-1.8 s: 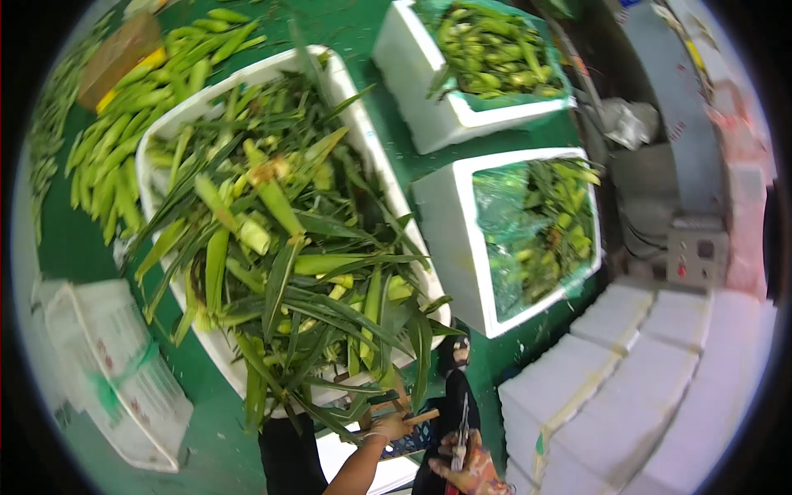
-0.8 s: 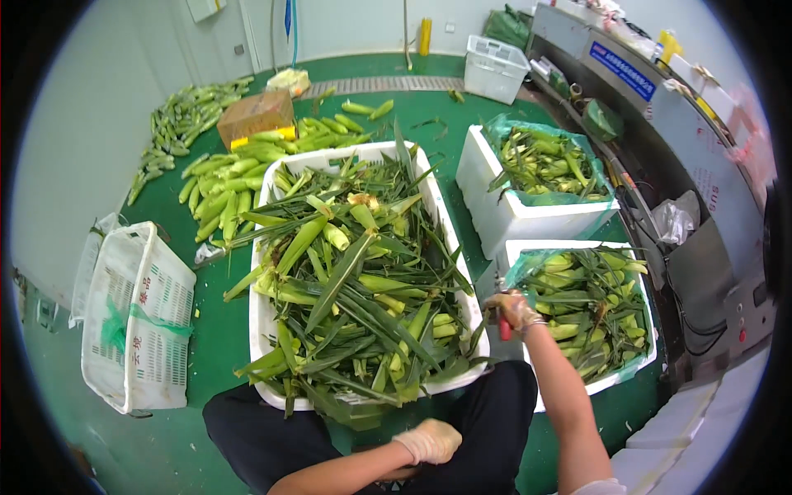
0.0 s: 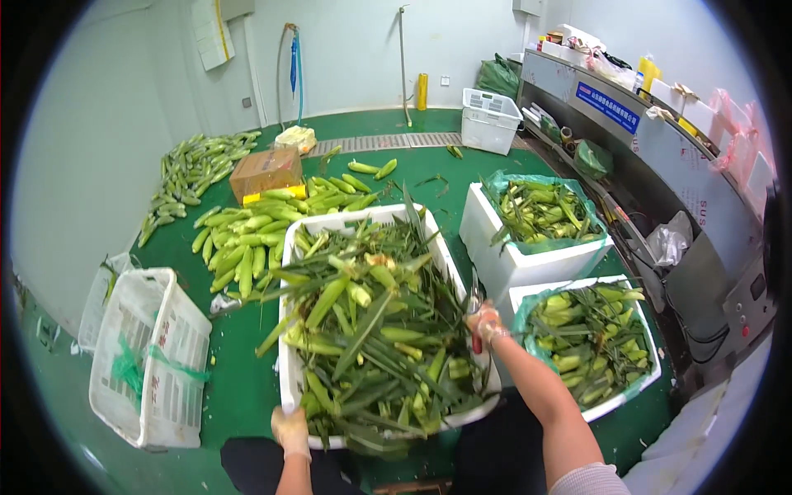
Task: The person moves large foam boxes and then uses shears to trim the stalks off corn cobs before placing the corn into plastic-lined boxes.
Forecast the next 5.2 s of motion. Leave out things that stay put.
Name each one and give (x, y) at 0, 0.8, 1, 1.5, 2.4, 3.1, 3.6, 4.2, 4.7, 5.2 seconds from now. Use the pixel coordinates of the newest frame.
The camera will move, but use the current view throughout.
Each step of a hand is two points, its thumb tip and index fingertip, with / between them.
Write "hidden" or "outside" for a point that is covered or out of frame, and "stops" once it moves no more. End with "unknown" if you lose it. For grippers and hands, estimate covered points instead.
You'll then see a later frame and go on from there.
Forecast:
white plastic crate of corn husks: (377, 324) (401, 256) (399, 254) (399, 254) (399, 254) (399, 254) (417, 223) (404, 224) (429, 222) (419, 218)
red-handled shears: (475, 316) (533, 301) (557, 330) (387, 338) (396, 327) (402, 242) (404, 257) (561, 276) (612, 329) (534, 227)
small wooden stool: (412, 489) (412, 489) (412, 489) (411, 484) (386, 424) (384, 356) stops
left hand: (300, 411)/(290, 411) (306, 300)/(290, 294) (406, 433)/(401, 422) outside (402, 440)/(403, 442) (365, 292)/(361, 293) (344, 249)/(344, 247) (335, 236)/(334, 232) (382, 217)/(381, 211) (463, 192)/(465, 193)
right hand: (469, 316)/(477, 312) (517, 305)/(534, 293) (538, 333)/(558, 317) (411, 346)/(408, 323) (390, 334)/(406, 324) (407, 252)/(420, 244) (424, 272)/(426, 261) (549, 277)/(559, 281) (600, 335)/(611, 341) (515, 224)/(532, 231)

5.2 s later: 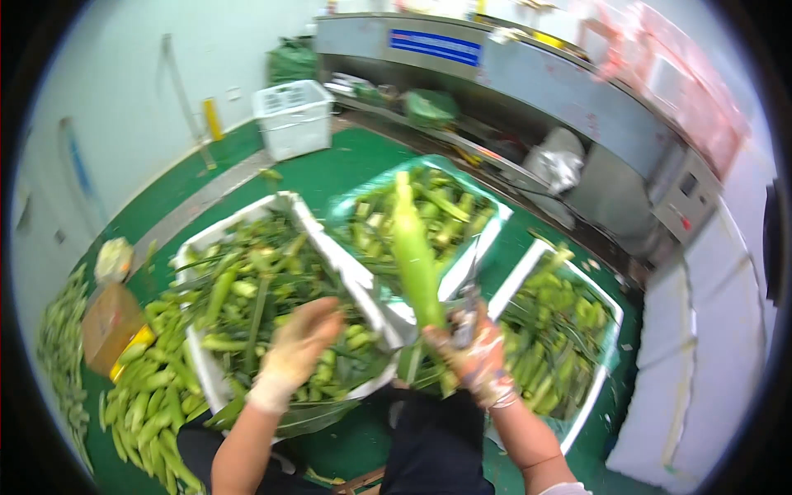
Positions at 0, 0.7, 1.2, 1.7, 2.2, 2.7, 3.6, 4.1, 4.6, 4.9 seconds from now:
red-handled shears: (465, 319) (304, 333) (307, 327) (287, 384) (286, 365) (283, 343) (551, 322) (544, 267) (544, 260) (599, 244)
green corn cob with long stalk: (417, 260) (253, 331) (255, 343) (245, 352) (221, 330) (220, 362) hidden hidden hidden hidden
left hand: (330, 330)/(332, 316) (249, 374)/(229, 341) (225, 357)/(231, 327) (202, 309)/(232, 314) (232, 333)/(210, 324) (236, 377)/(216, 351) unknown
right hand: (436, 336)/(462, 320) (287, 352)/(303, 330) (303, 355)/(312, 312) (279, 403)/(276, 371) (278, 389)/(290, 350) (274, 367)/(284, 363) (541, 326)/(548, 329) (535, 282)/(551, 281) (538, 268)/(548, 270) (585, 242)/(603, 237)

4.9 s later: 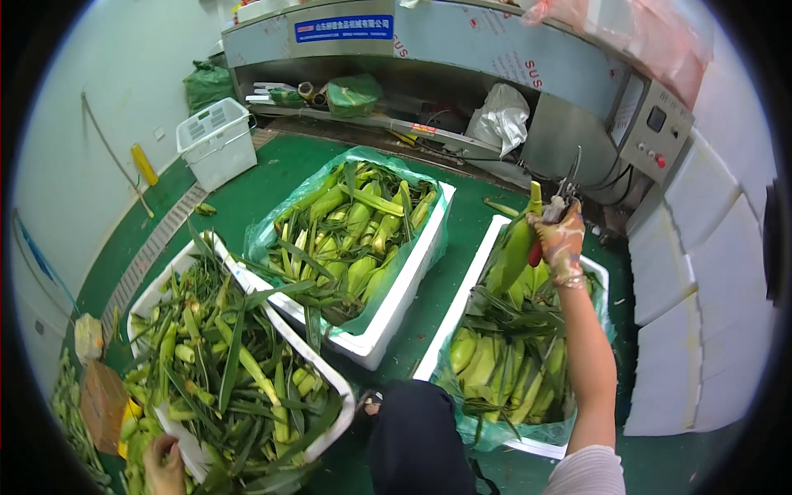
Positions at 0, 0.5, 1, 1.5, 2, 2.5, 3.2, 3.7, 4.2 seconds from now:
red-handled shears: (553, 213) (273, 410) (220, 450) (227, 466) (190, 423) (237, 452) (229, 451) (233, 411) (520, 304)
green corn cob with long stalk: (515, 251) (165, 412) (164, 423) (163, 451) (199, 439) (198, 449) (167, 456) (145, 450) hidden
left hand: (174, 448)/(175, 442) (122, 416)/(142, 399) (127, 432)/(134, 432) (151, 413)/(153, 406) (205, 432)/(189, 416) (217, 449)/(183, 410) (153, 453)/(168, 430) (121, 445)/(127, 435) (99, 426)/(107, 426)
right hand: (534, 215)/(556, 204) (226, 400)/(250, 371) (208, 467)/(218, 415) (229, 492)/(223, 449) (192, 450)/(203, 442) (233, 480)/(238, 451) (223, 481)/(233, 458) (226, 431)/(247, 437) (514, 317)/(533, 308)

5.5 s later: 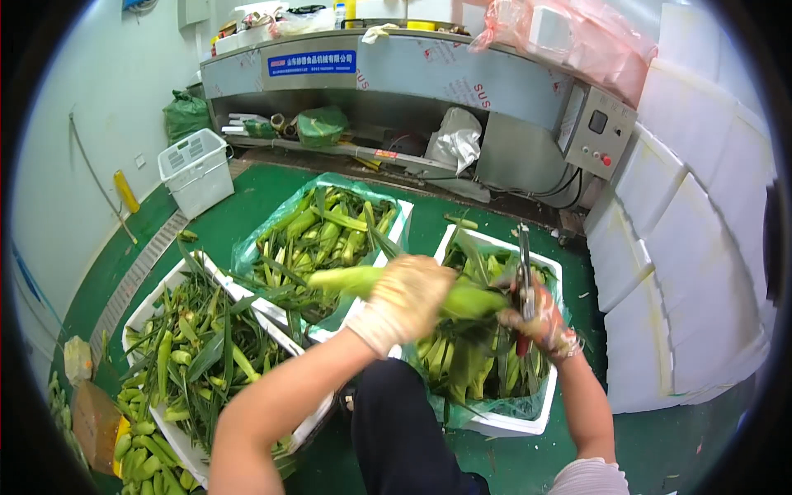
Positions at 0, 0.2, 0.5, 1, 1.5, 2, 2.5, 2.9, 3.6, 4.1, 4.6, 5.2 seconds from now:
red-handled shears: (526, 295) (527, 290) (354, 396) (228, 406) (191, 427) (226, 467) (267, 435) (375, 311) (173, 309) (228, 458) (237, 447) (229, 404)
green corn cob in husk: (415, 291) (301, 286) (207, 352) (210, 410) (193, 442) (158, 414) (141, 427) (137, 426) hidden hidden hidden hidden
large green corn cob in husk: hidden hidden (365, 341) (365, 341) (365, 341) (365, 341) (365, 341) (391, 337) (222, 389) (165, 399) (158, 403) (177, 394)
left hand: (426, 305)/(438, 276) (306, 318)/(285, 282) (209, 375)/(186, 351) (191, 423)/(179, 407) (148, 427)/(171, 417) (112, 421)/(124, 413) (104, 437)/(111, 425) (97, 427)/(104, 420) (215, 380)/(210, 354) (126, 393)/(136, 392) (112, 405)/(127, 396) (104, 403)/(125, 397)
right hand: (503, 320)/(513, 286) (513, 313)/(534, 285) (343, 424)/(353, 373) (224, 428)/(237, 421) (187, 451)/(196, 442) (215, 486)/(224, 466) (247, 452)/(266, 427) (374, 327)/(391, 307) (174, 354)/(170, 287) (215, 471)/(223, 457) (234, 461)/(243, 446) (209, 413)/(221, 385)

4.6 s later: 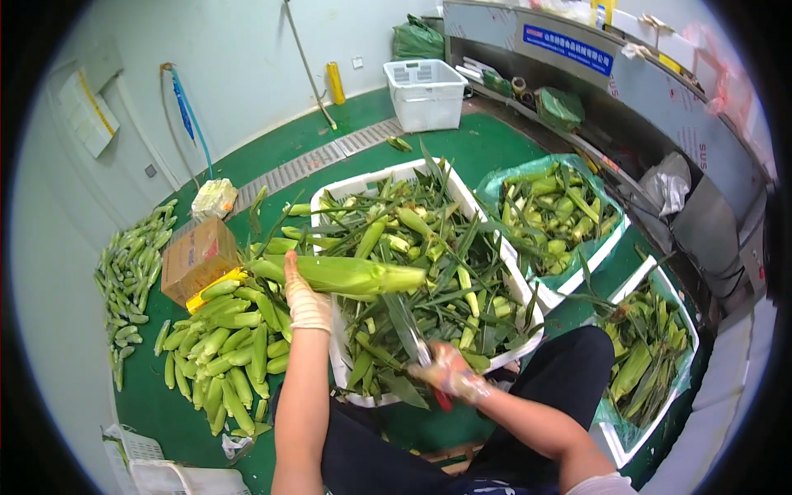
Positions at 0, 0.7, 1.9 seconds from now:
red-handled shears: (422, 353) (469, 310) (437, 328)
large green corn cob in husk: (346, 275) (379, 275) (365, 357)
left hand: (291, 253)/(309, 253) (279, 247)/(305, 252) (386, 328)/(402, 330)
right hand: (412, 365)/(426, 355) (439, 310)/(468, 289) (425, 361)/(418, 336)

